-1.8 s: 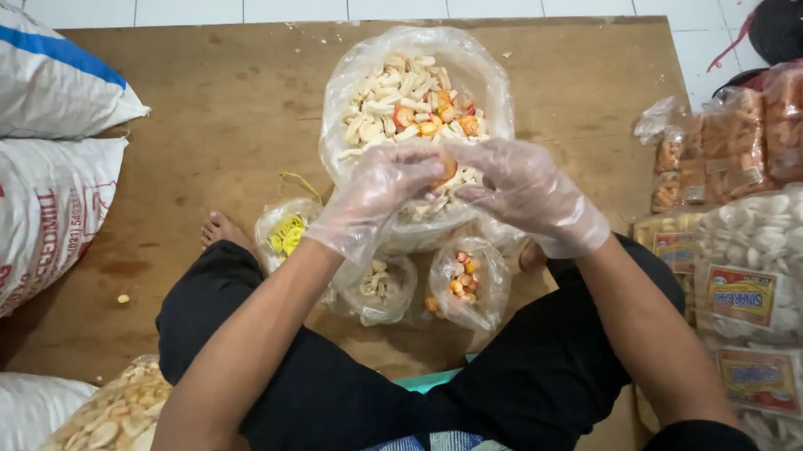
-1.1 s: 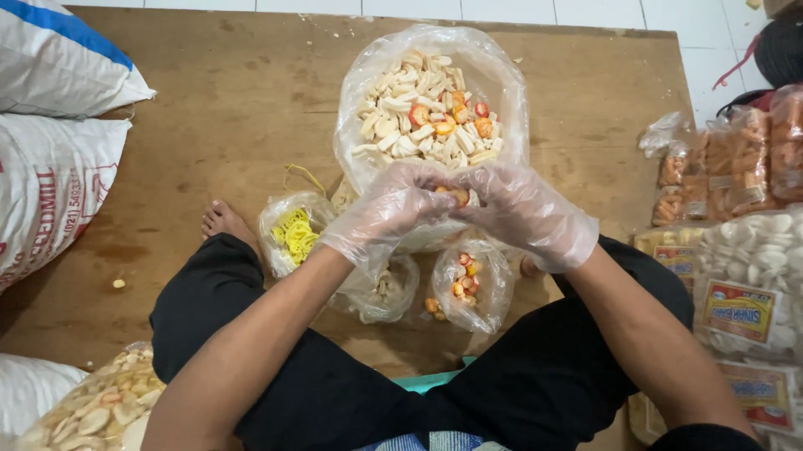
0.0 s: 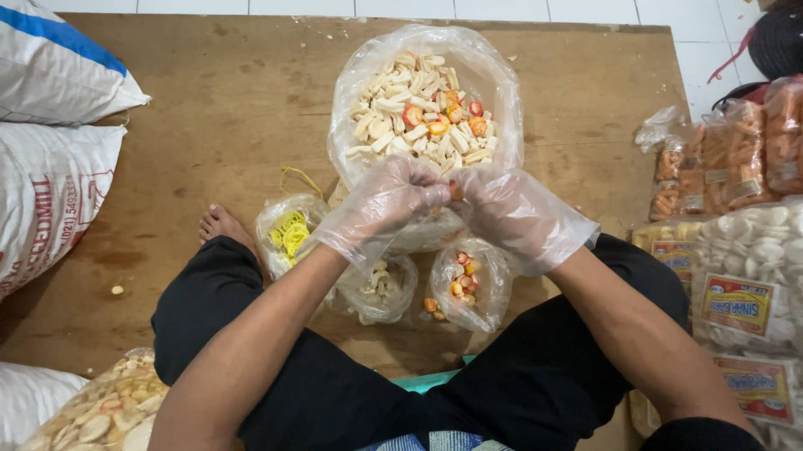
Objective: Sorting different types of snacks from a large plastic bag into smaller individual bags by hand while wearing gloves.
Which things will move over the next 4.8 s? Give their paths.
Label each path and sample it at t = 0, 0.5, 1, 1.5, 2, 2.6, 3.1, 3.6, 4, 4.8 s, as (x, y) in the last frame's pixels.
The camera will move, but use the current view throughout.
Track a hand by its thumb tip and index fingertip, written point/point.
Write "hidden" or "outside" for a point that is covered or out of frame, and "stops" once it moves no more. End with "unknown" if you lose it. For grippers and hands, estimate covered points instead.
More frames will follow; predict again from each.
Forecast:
orange round cracker: hidden hidden hidden hidden hidden hidden (429, 163) (460, 205) (451, 212) (476, 190)
left hand: (450, 196)/(446, 201) (422, 146)/(420, 139) (420, 142)/(420, 138) (427, 151)/(426, 148) (421, 146)/(423, 141) (430, 156)/(429, 153) (431, 175)/(434, 154) (452, 204)/(450, 197) (451, 213)/(437, 206) (447, 179)/(437, 177)
right hand: (459, 181)/(458, 186) (454, 202)/(460, 193) (454, 191)/(460, 185) (454, 191)/(461, 193) (452, 189)/(468, 198) (452, 212)/(457, 212) (504, 258)/(491, 243) (447, 227)/(438, 188) (450, 226)/(439, 197) (475, 212)/(476, 203)

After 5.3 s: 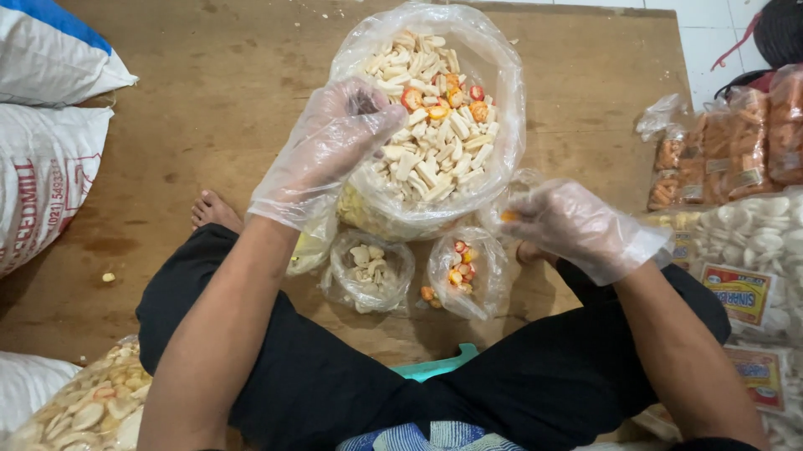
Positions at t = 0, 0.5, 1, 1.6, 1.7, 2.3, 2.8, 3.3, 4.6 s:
yellow-orange cracker: (437, 111) (437, 111) (437, 111) (433, 114) (433, 115) (429, 118) (447, 168) (456, 162) (454, 162)
left hand: (408, 110)/(387, 119) (415, 118)/(400, 125) (412, 159)/(410, 154) (392, 144)/(391, 142) (391, 142)/(390, 143) (432, 127)/(414, 158) (457, 175)/(442, 191) (457, 166)/(443, 184) (457, 158)/(460, 177)
right hand: (501, 227)/(511, 223) (504, 208)/(505, 199) (448, 123)/(454, 119) (438, 123)/(439, 120) (436, 124)/(438, 121) (432, 124)/(436, 112) (470, 182)/(470, 173) (494, 162)/(496, 163) (454, 183)/(464, 180)

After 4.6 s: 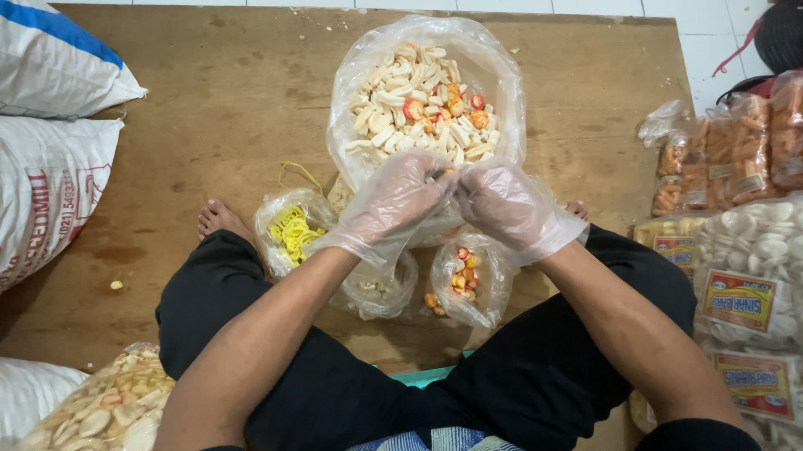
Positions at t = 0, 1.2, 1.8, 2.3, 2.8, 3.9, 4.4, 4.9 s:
left hand: (456, 168)/(460, 186) (455, 170)/(462, 167) (449, 167)/(465, 167) (459, 170)/(470, 167) (455, 168)/(462, 173) (379, 83)/(388, 71) (384, 93)/(404, 81) (437, 106)/(441, 102)
right hand: (455, 192)/(465, 189) (453, 184)/(462, 182) (449, 191)/(457, 183) (455, 196)/(459, 187) (458, 196)/(468, 195) (475, 215)/(482, 217) (477, 192)/(480, 197) (474, 147)/(470, 127)

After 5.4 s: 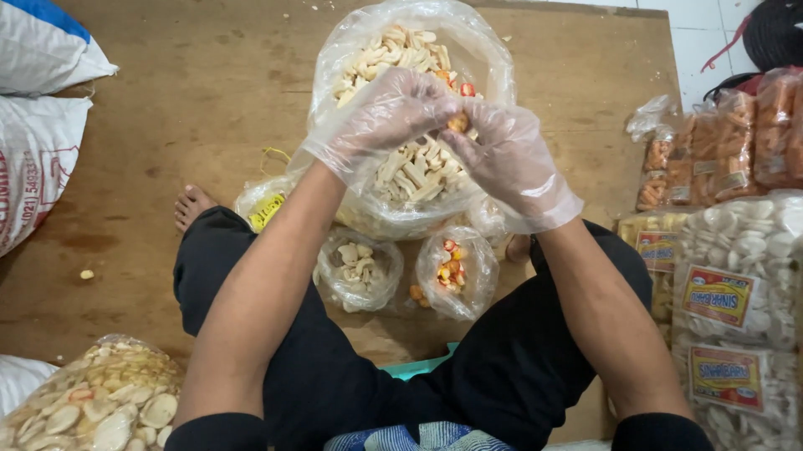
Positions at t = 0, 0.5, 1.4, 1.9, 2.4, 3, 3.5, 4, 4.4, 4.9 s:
small orange cracker: (458, 121) (466, 196) hidden hidden hidden hidden hidden hidden hidden hidden
red-rimmed round cracker: (404, 96) (404, 96) (439, 124) (459, 139) (457, 158) hidden hidden hidden hidden hidden
left hand: (462, 111)/(449, 128) (378, 79)/(368, 79) (433, 76)/(420, 97) (469, 117)/(440, 151) (459, 144)/(462, 165) (406, 72)/(375, 104) (353, 155)/(353, 149) (382, 172)/(373, 168) (368, 163)/(363, 170) (380, 167)/(382, 153)
right hand: (440, 126)/(440, 134) (464, 186)/(469, 192) (471, 158)/(469, 139) (453, 147)/(452, 133) (446, 153)/(432, 165) (495, 243)/(475, 222) (484, 165)/(478, 147) (471, 120)/(473, 121) (459, 102)/(455, 95) (469, 127)/(463, 110)

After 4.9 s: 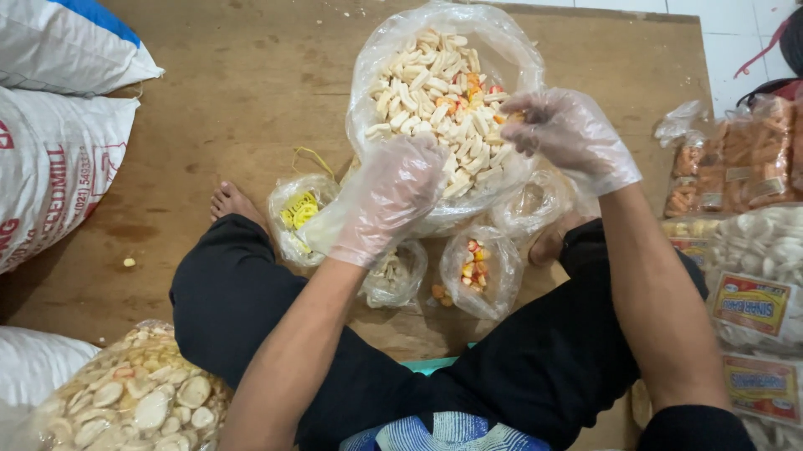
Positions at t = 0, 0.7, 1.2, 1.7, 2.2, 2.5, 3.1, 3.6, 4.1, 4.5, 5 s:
orange ridged cracker: (512, 119) (482, 157) (470, 161) hidden hidden hidden hidden hidden hidden hidden hidden
left hand: (417, 167)/(419, 154) (487, 165)/(477, 164) (481, 169)/(482, 177) (471, 182)/(472, 185) (470, 196)/(464, 208) (473, 177)/(471, 196) (427, 147)/(415, 163) (413, 150)/(397, 160) (422, 161)/(409, 161) (425, 186)/(413, 179) (425, 235)/(401, 236)
right hand: (505, 130)/(499, 114) (471, 172)/(469, 150) (475, 186)/(478, 176) (458, 198)/(460, 194) (464, 209)/(469, 209) (499, 242)/(504, 231) (503, 160)/(514, 162) (489, 152)/(495, 143) (490, 130)/(496, 128) (447, 163)/(451, 160) (462, 186)/(460, 172)

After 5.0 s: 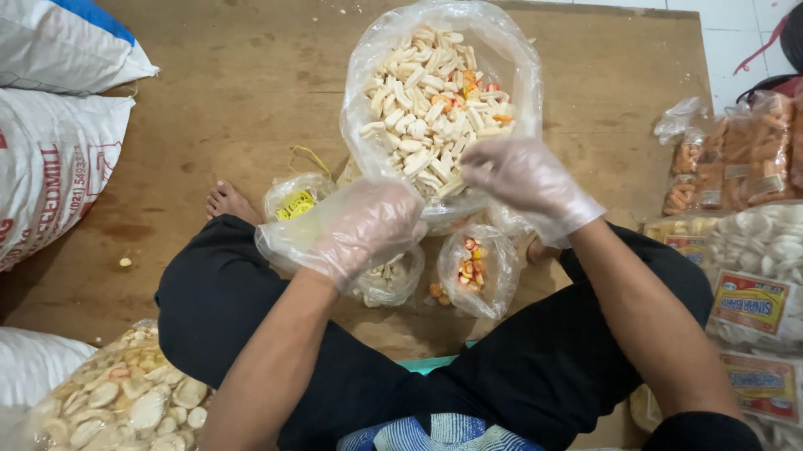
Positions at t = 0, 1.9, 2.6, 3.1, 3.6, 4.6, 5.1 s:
left hand: (420, 232)/(395, 234) (412, 203)/(399, 205) (404, 221)/(390, 222) (391, 180)/(382, 182) (412, 197)/(398, 200) (439, 183)/(436, 183) (441, 176)/(440, 182)
right hand: (457, 183)/(454, 169) (448, 196)/(469, 189) (448, 187)/(446, 182) (521, 127)/(517, 140) (498, 127)/(488, 122) (457, 160)/(457, 166) (469, 160)/(479, 156)

